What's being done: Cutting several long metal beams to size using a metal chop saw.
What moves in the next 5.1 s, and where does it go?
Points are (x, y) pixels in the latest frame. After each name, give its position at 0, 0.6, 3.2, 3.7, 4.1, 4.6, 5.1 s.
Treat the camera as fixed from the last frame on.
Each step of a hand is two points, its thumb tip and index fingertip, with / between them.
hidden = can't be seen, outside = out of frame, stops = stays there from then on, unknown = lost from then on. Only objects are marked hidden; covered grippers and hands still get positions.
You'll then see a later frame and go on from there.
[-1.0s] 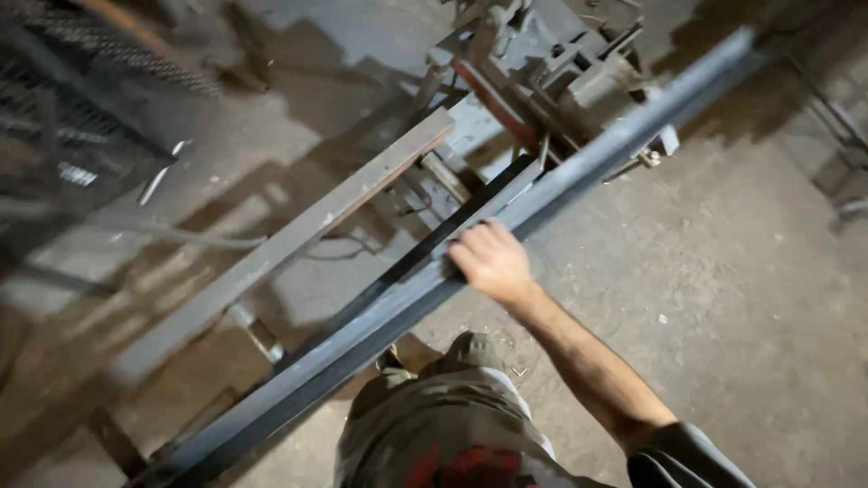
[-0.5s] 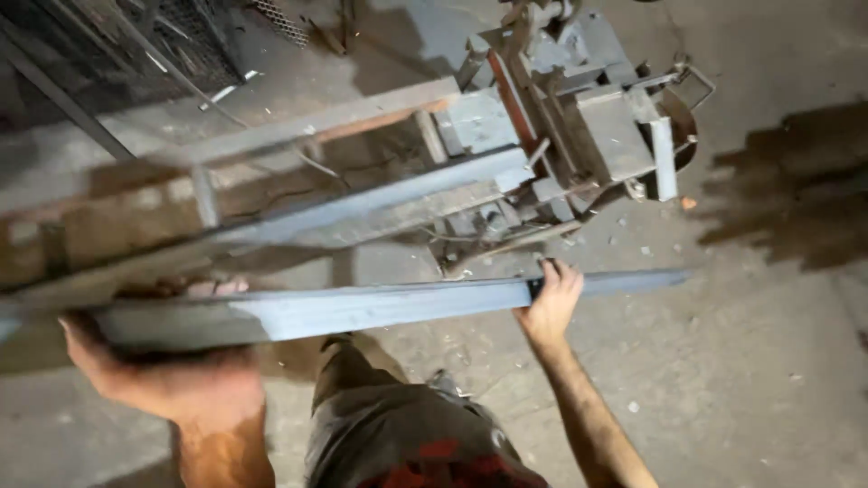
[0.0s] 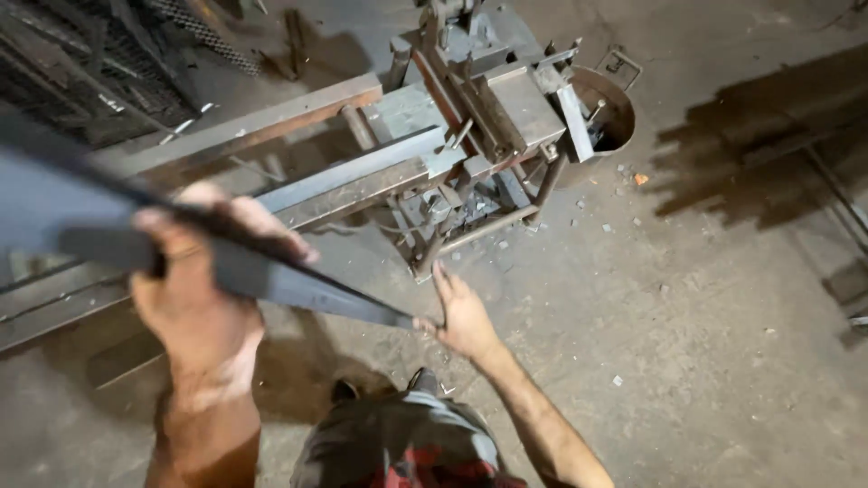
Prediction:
long gray steel angle beam: (258, 271) (424, 260) (276, 208) (292, 204) (292, 204) (329, 185) (315, 193)
left hand: (150, 219)/(232, 222) (291, 300)/(265, 322) unknown
right hand: (416, 330)/(440, 262) (634, 205)/(593, 144) (183, 164)/(194, 180) (221, 181)/(239, 192) (269, 154)/(285, 164) (440, 140)/(444, 140) (516, 131)/(518, 138)

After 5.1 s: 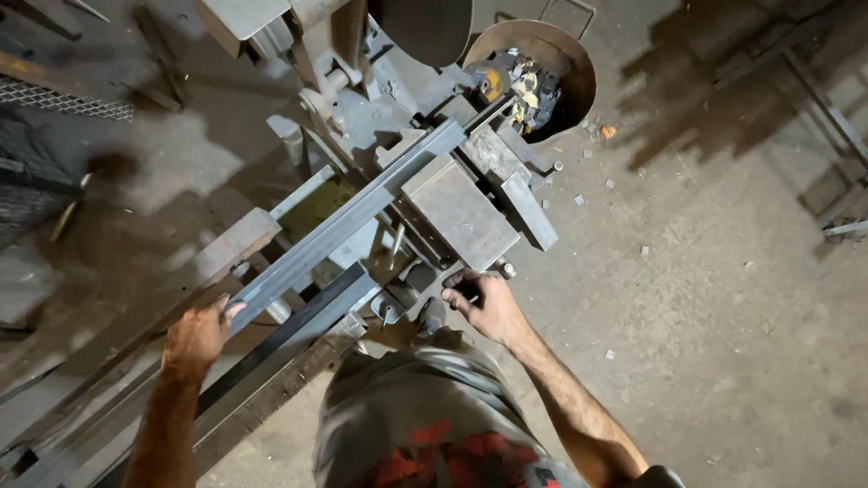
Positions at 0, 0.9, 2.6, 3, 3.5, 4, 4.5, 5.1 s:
long gray steel angle beam: (237, 312) (234, 327) (249, 294) (238, 284) (246, 274) stops
chop saw head with black cutting disc and handle: (420, 27) (420, 27) hidden (457, 112) (477, 142) (482, 159) (485, 159) (482, 171)
left hand: (239, 310)/(225, 298) (232, 323)/(219, 311) (259, 318)/(217, 292) (250, 331)/(212, 295) (253, 340)/(217, 313) (253, 330)/(230, 294) (254, 325)/(222, 289) (248, 330)/(225, 298)
right hand: (445, 295)/(449, 290) (384, 312)/(391, 293) unknown

